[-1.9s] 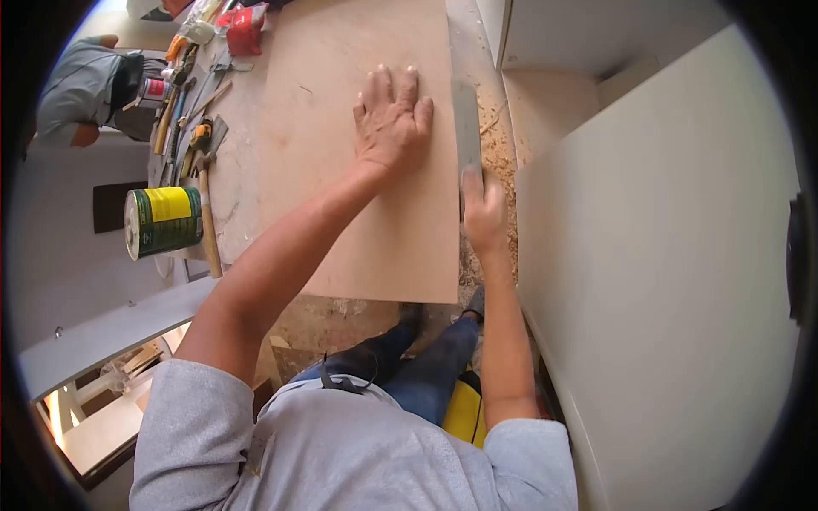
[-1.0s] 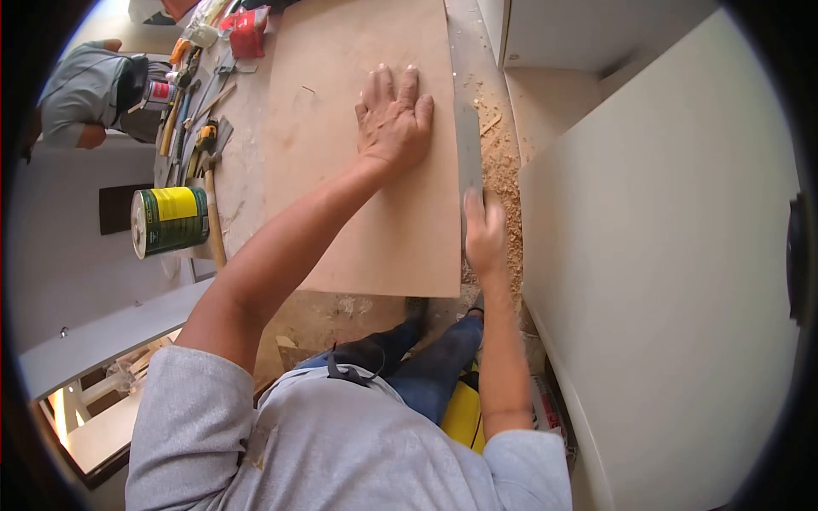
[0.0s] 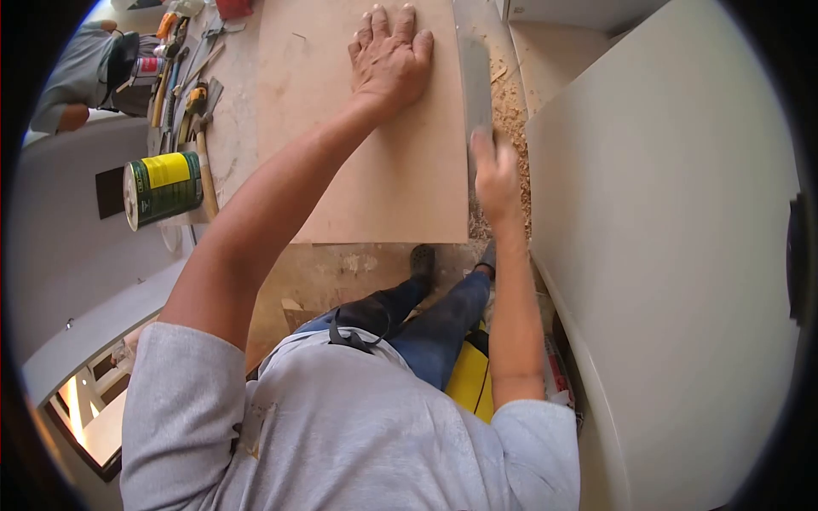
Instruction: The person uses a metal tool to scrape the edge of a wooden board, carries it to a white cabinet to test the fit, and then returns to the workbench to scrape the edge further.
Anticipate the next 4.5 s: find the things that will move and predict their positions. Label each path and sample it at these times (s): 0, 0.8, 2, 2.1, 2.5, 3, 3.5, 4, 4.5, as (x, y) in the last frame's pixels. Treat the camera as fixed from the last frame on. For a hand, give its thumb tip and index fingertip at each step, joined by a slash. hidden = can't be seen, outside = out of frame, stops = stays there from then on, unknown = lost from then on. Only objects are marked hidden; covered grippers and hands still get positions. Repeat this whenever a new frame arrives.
grey metal hand plane: (479, 118) (492, 176) (478, 155) (480, 224) (478, 108) (519, 208) (472, 68) (506, 180) (465, 6)
right hand: (478, 127)/(475, 130) (499, 189)/(488, 200) (476, 166)/(474, 171) (476, 243)/(470, 252) (481, 121)/(473, 130) (517, 225)/(508, 236) (475, 88)/(474, 94) (503, 198)/(491, 203) (462, 10)/(456, 24)

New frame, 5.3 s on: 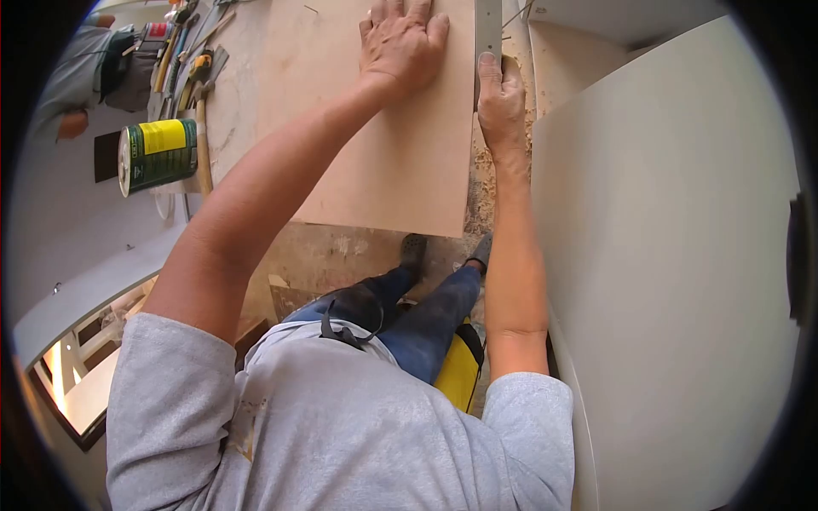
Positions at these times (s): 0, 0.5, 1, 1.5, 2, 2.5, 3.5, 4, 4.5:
grey metal hand plane: (488, 38) (496, 168) (477, 231) (487, 66) (486, 153) (481, 231) (486, 106) (522, 217) (486, 110)
right hand: (483, 52)/(478, 60) (491, 186)/(485, 189) (475, 246)/(470, 245) (483, 84)/(478, 91) (484, 169)/(483, 174) (475, 242)/(471, 246) (482, 116)/(484, 111) (509, 236)/(501, 237) (481, 131)/(476, 140)

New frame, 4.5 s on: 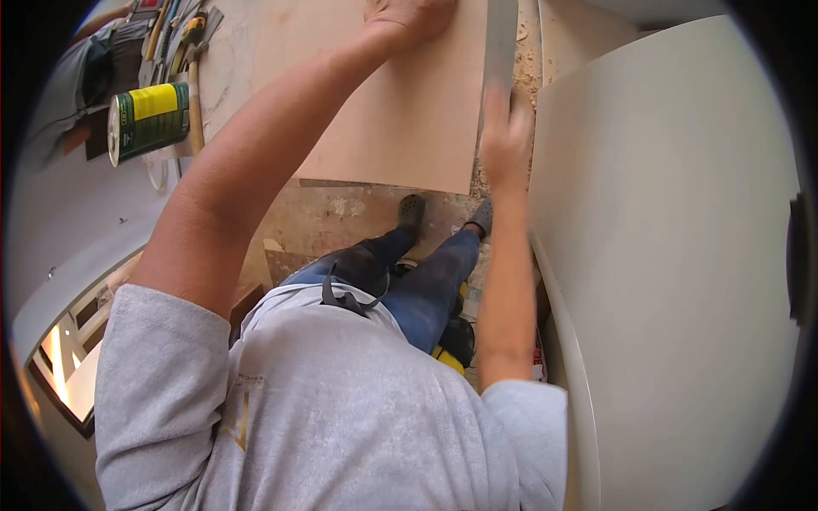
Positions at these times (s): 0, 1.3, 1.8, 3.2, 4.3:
grey metal hand plane: (498, 64) (503, 7) (536, 161) outside (491, 194)
right hand: (493, 84)/(486, 95) (495, 25)/(492, 38) (528, 175)/(511, 180) (491, 8)/(488, 21) (486, 223)/(478, 220)

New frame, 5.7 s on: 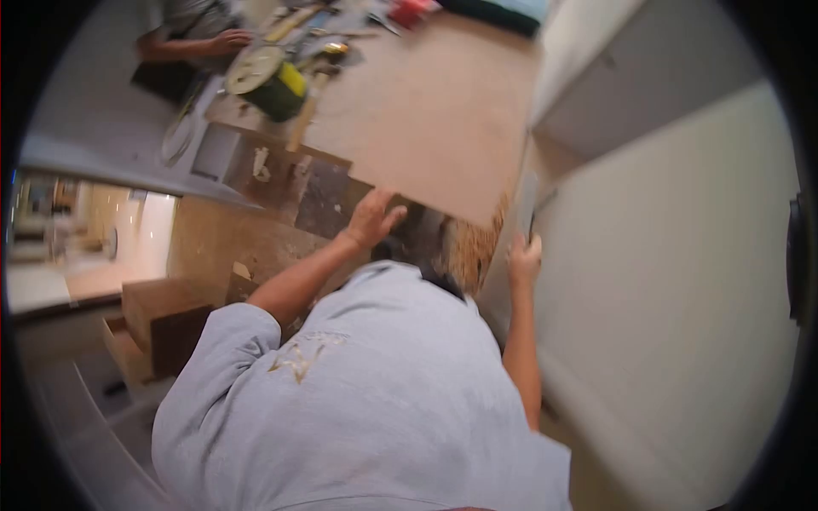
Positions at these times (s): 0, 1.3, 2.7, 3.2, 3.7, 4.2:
light wooden board: (447, 109) (447, 109) (460, 15) (447, 8) (451, 10) (443, 11)
grey metal hand plane: (525, 215) (504, 246) hidden hidden hidden hidden
left hand: (402, 209)/(398, 191) (364, 193)/(372, 153) (388, 32)/outside (381, 32)/outside (376, 36)/outside (366, 46)/(390, 1)
right hand: (517, 228)/(523, 233) (512, 207)/(510, 216) (529, 7)/(533, 15) outside outside outside

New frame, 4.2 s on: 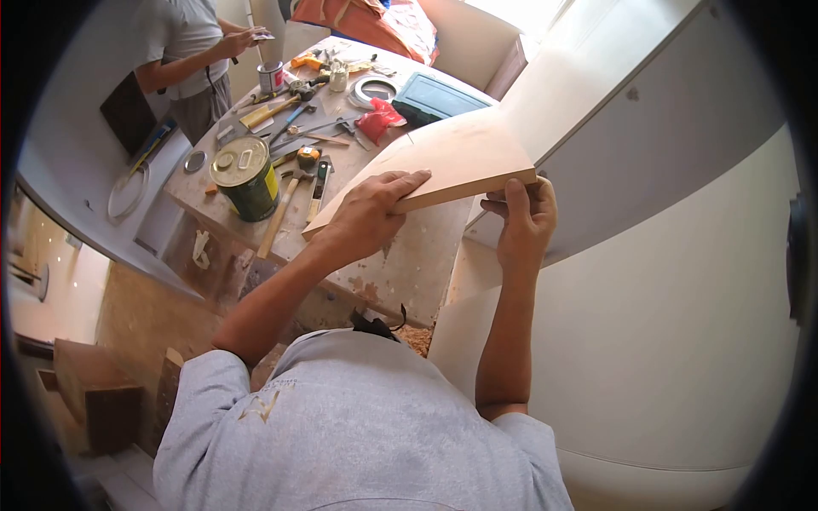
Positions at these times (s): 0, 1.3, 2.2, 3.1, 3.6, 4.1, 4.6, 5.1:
light wooden board: (435, 153) (441, 140) (442, 126) (433, 230) (420, 235) (403, 219) stops
left hand: (398, 203)/(427, 166) (396, 191)/(418, 153) (410, 184)/(419, 141) (413, 316)/(437, 297) (373, 321)/(390, 300) (331, 240)/(365, 241) (217, 345)/(199, 304) (97, 365)/(109, 329)
right hand: (515, 174)/(512, 175) (506, 140)/(503, 142) (504, 114)/(496, 114) (481, 322)/(480, 324) (457, 331)/(455, 334) (327, 291)/(324, 253) (181, 299)/(166, 319) (127, 341)/(115, 323)

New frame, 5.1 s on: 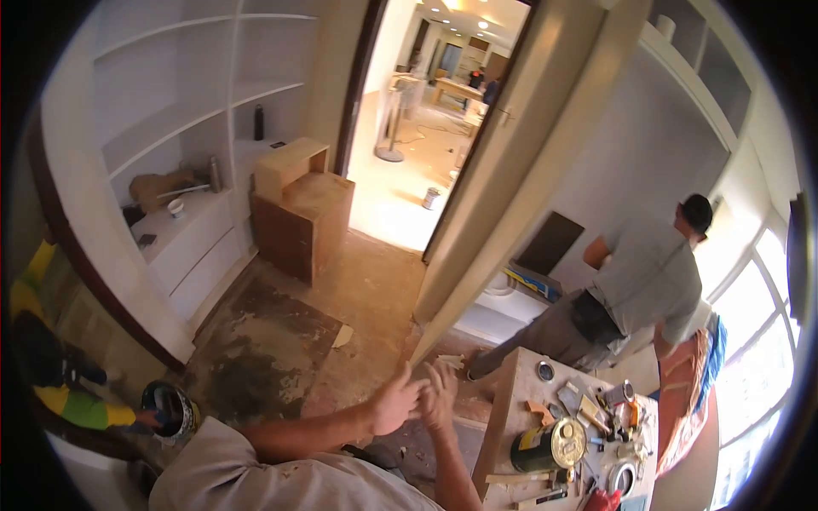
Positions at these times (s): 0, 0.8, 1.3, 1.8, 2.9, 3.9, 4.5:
left hand: (402, 354)/(433, 364) (306, 412)/(298, 413) (309, 371)/(302, 371) (343, 319)/(340, 318) (368, 353)/(365, 348) (344, 355)/(339, 352) (340, 357)/(335, 354)
right hand: (420, 383)/(431, 361) (402, 377)/(400, 374) (420, 355)/(423, 353) (432, 401)/(436, 407) (418, 464)/(417, 467) stops

